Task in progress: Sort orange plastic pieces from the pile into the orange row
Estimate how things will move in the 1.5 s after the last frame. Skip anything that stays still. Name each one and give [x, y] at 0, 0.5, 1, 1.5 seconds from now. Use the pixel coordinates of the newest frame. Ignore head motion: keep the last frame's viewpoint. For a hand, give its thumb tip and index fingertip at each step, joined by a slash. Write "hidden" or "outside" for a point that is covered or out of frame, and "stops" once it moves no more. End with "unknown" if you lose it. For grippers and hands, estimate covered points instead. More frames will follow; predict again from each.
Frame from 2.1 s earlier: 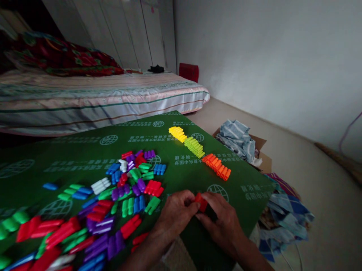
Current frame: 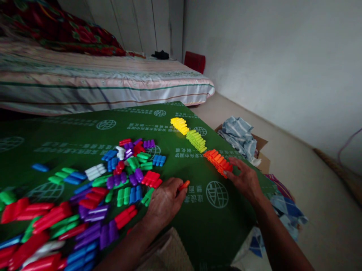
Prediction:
small single orange plastic peg: [186, 184] [187, 184] [207, 171] [224, 160]
left hand: [185, 188]/[181, 193] [187, 188]/[183, 195] [195, 187]/[193, 193] [189, 197]/[187, 204]
right hand: [226, 171]/[228, 161] [229, 179]/[228, 174] [197, 195]/[190, 184] [222, 163]/[225, 155]

